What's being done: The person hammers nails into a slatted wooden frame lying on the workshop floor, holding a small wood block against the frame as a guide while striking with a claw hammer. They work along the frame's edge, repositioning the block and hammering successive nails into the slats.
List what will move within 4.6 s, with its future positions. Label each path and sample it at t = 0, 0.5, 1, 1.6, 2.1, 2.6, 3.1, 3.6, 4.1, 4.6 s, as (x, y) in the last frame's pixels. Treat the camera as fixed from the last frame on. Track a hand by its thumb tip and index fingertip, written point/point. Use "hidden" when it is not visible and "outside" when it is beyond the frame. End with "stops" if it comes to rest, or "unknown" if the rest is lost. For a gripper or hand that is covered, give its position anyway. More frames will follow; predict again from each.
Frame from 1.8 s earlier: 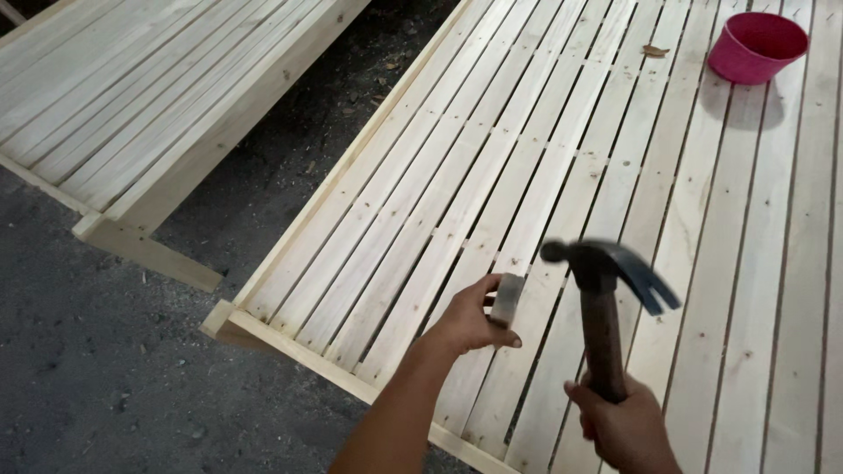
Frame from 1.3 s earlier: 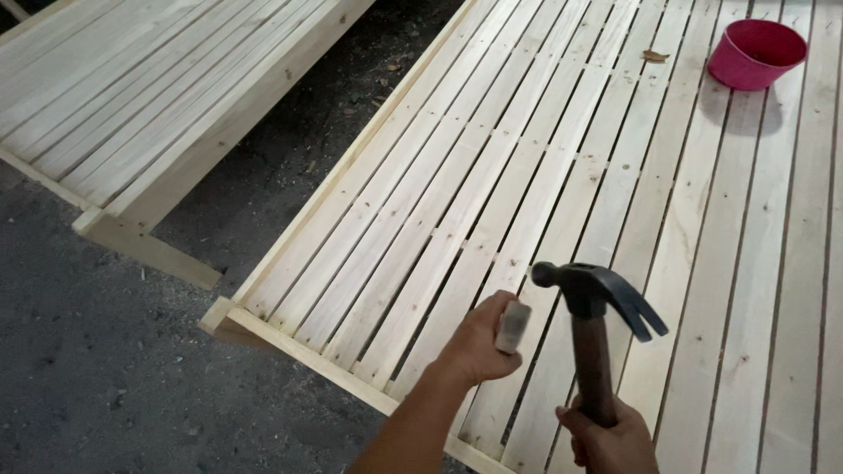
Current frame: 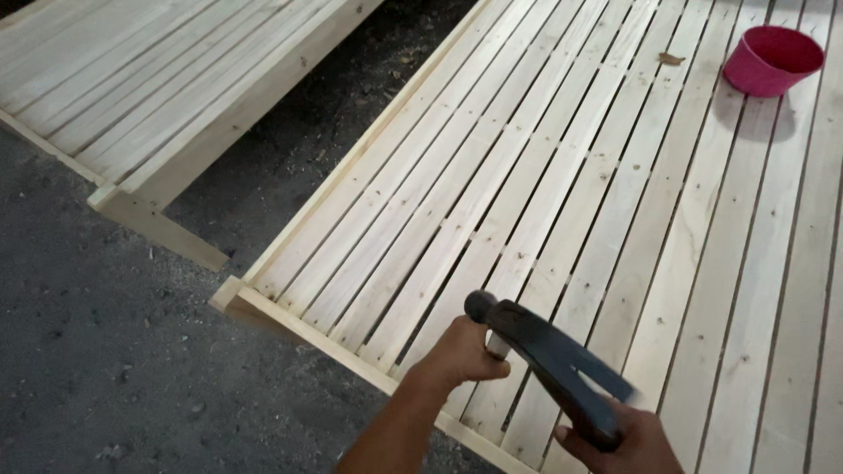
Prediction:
claw hammer with wooden handle: (564, 379) (564, 387) (565, 384) (591, 405) (561, 419) (563, 393) (567, 398) (524, 411) (569, 437) (533, 405)
tapered wooden block: (495, 349) (491, 357) (489, 362) (487, 370) (476, 380) (482, 378) (464, 377) (459, 389) (456, 388) (437, 386)
left hand: (503, 369)/(495, 346) (496, 378)/(490, 351) (495, 389)/(493, 345) (491, 409)/(497, 346) (482, 410)/(495, 359) (480, 414)/(495, 350) (467, 417)/(481, 355) (464, 421)/(477, 357) (458, 419)/(468, 359) (443, 423)/(453, 354)
right hand: (562, 429)/(583, 421) (570, 444)/(585, 436) (563, 443)/(587, 429) (564, 454)/(586, 446) (554, 463)/(575, 449) (579, 463)/outside (580, 473)/outside (541, 472)/(564, 443) (536, 469)/(563, 438) (543, 465)/(558, 455)

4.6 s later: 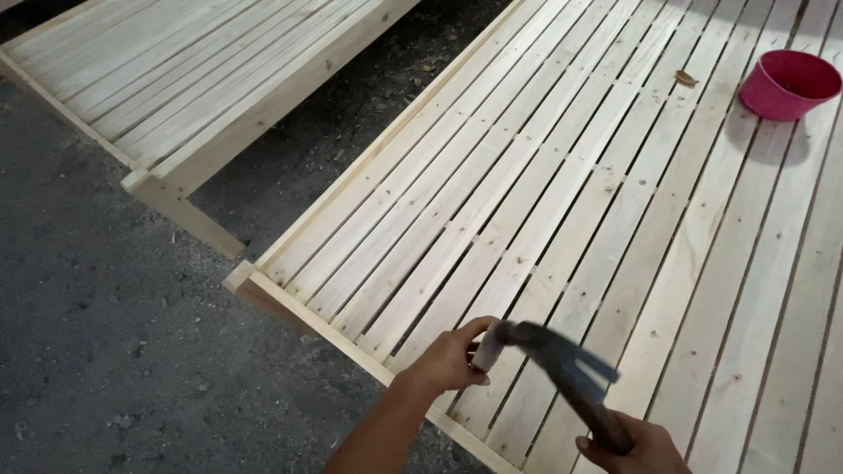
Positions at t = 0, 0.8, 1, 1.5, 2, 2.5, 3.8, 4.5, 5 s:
claw hammer with wooden handle: (570, 382) (563, 367) (564, 367) (552, 389) (470, 399) (459, 377) (388, 399) (381, 380) (381, 382)
tapered wooden block: (485, 353) (471, 334) (478, 313) (426, 290) stops
left hand: (489, 387)/(499, 326) (473, 349)/(477, 310) (479, 328)/(477, 304) (434, 361)/(425, 319) (387, 388)/(388, 368) (376, 377)/(367, 362) (351, 433)/(338, 413) (321, 436)/(302, 419) (308, 453)/(302, 431)
right hand: (581, 437)/(594, 430) (555, 430)/(570, 437) (554, 428)/(569, 431) (524, 420)/(539, 423) (473, 427)/(491, 427) (462, 396)/(479, 392) (411, 431)/(416, 417) (410, 423)/(421, 409) (413, 431)/(428, 417)

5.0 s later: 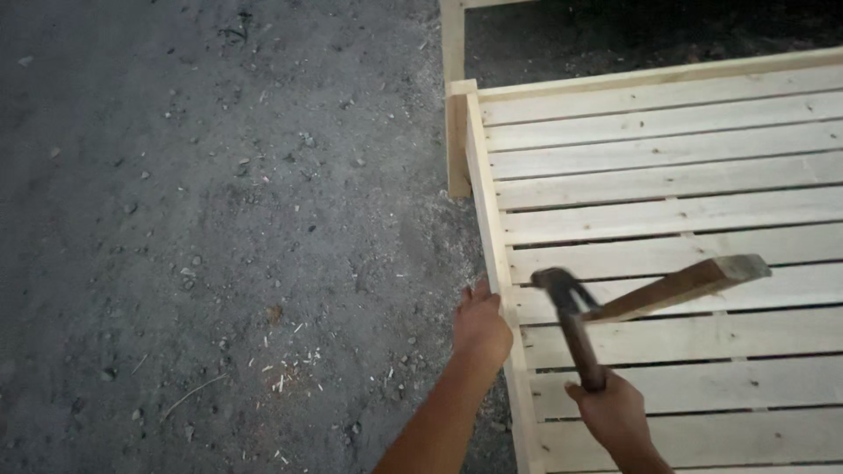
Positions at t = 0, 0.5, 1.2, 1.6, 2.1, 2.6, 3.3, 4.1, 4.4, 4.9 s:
claw hammer with wooden handle: (573, 327) (560, 360) (566, 390) (551, 400) (550, 397) (546, 389) (576, 381) (584, 468) outside outside
tapered wooden block: (678, 288) (678, 288) (678, 288) (678, 288) (678, 288) (678, 288) (678, 288) (678, 288) (678, 288) (649, 295)
left hand: (499, 320)/(500, 300) (527, 333)/(523, 312) (516, 344)/(514, 323) (511, 343)/(510, 322) (507, 345)/(507, 327) (508, 351)/(504, 340) (491, 359)/(491, 339) (497, 396)/(513, 371) (513, 396)/(523, 359) (674, 373)/(662, 287)
right hand: (570, 388)/(586, 391) (564, 421)/(573, 412) (558, 445)/(580, 439) (553, 452)/(570, 438) (550, 459)/(567, 446) (559, 454)/(573, 443) (566, 447)/(579, 451) outside outside outside

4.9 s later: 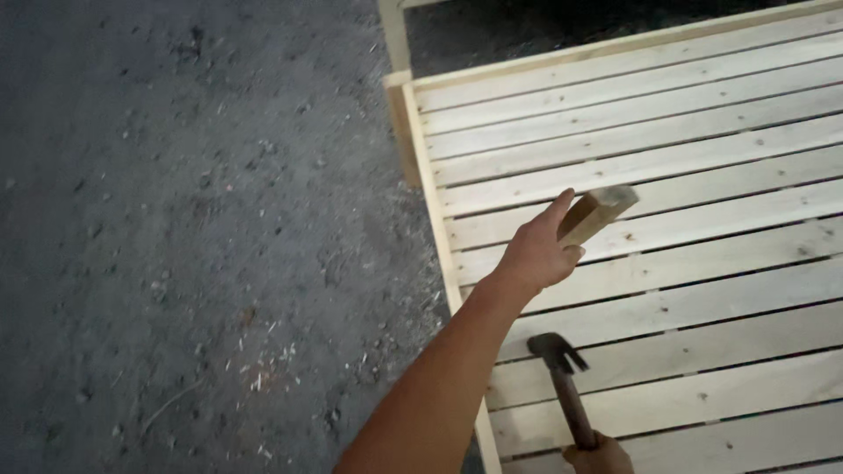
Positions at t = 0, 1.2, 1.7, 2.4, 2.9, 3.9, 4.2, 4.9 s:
claw hammer with wooden handle: (565, 387) (565, 410) (569, 410) (563, 409) (561, 393) (573, 417) (598, 406) (571, 396)
tapered wooden block: (584, 222) (567, 272) (519, 284) (501, 313) (512, 297) (517, 345) (552, 336) (547, 349)
left hand: (583, 253)/(569, 188) (620, 243)/(613, 259) (561, 270)/(564, 287) (541, 295)/(532, 306) (541, 282)/(533, 302) (550, 327)/(530, 352) (583, 313)/(564, 342) (596, 330)/(576, 349)
right hand: (554, 441)/(574, 433) (527, 455)/(538, 472) (554, 472)/outside (517, 445)/(525, 466) (510, 417)/(512, 442) (513, 437)/(514, 458) (530, 416)/(533, 436) (529, 436)/(530, 460)

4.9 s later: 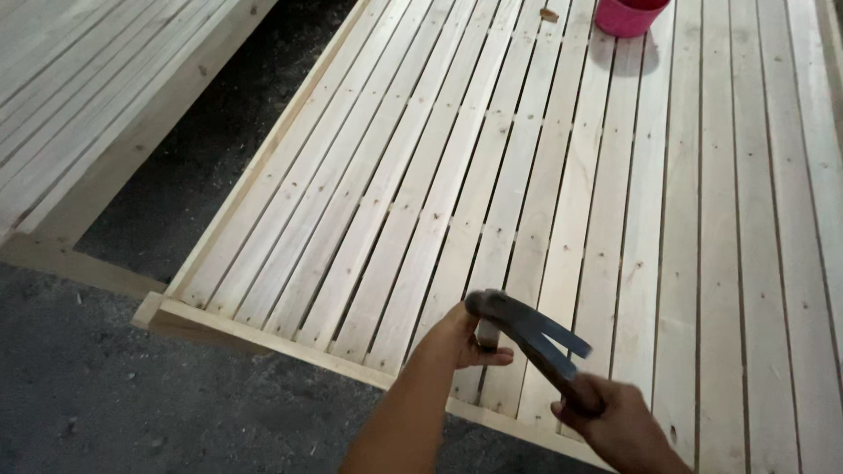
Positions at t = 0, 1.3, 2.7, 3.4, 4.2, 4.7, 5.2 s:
claw hammer with wooden handle: (537, 348) (533, 381) (492, 362) (495, 376) (497, 350) (488, 369) (488, 374)
tapered wooden block: (487, 337) (488, 318) (478, 311) stops
left hand: (496, 293)/(500, 315) (485, 276)/(484, 286) (421, 289)/(433, 294) (419, 284)/(433, 290) (408, 282)/(425, 288) (404, 283)/(422, 289) (396, 279)/(414, 284)
right hand: (555, 406)/(574, 418) (570, 419)/(566, 397) (542, 387)/(534, 379) (536, 396)/(529, 382) (533, 389)/(531, 381) (531, 394)/(528, 385) (531, 389)/(522, 384)

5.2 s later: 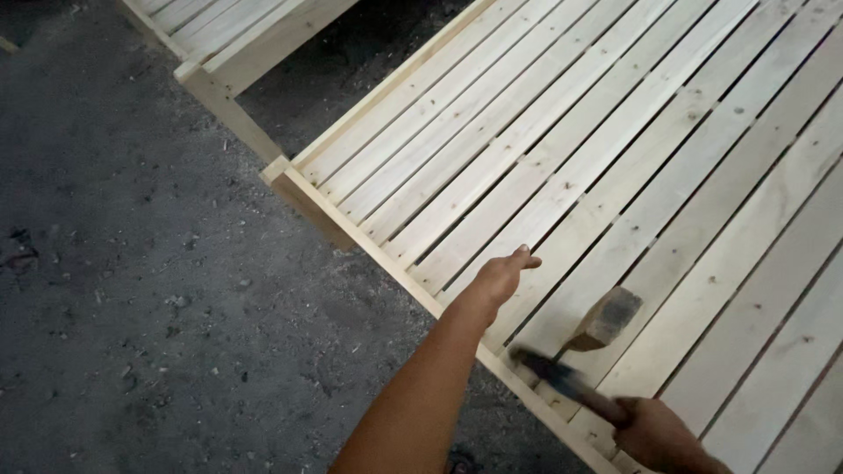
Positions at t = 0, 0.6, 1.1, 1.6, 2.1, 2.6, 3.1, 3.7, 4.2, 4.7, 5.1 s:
claw hammer with wooden handle: (572, 386) (666, 440) (662, 428) (666, 421) (683, 448) (682, 451) (726, 412) (750, 411) (765, 388) (703, 384) (826, 411)
tapered wooden block: (601, 324) (616, 355) (579, 390) (591, 399) (592, 386) (568, 378) (665, 355) (700, 344) (690, 326) (693, 321) (685, 328)
left hand: (525, 251)/(538, 264) (633, 299)/(613, 317) (604, 371)/(599, 372) (614, 372)/(608, 395) (614, 366)/(614, 397) (604, 356)/(595, 396) (664, 312)/(678, 338) (690, 383)/(688, 331) (694, 365)/(693, 300) (693, 359)/(690, 320) (673, 370)/(676, 300)
right hand: (617, 426)/(606, 415) outside outside outside outside outside outside outside outside outside (714, 469)/(734, 473)

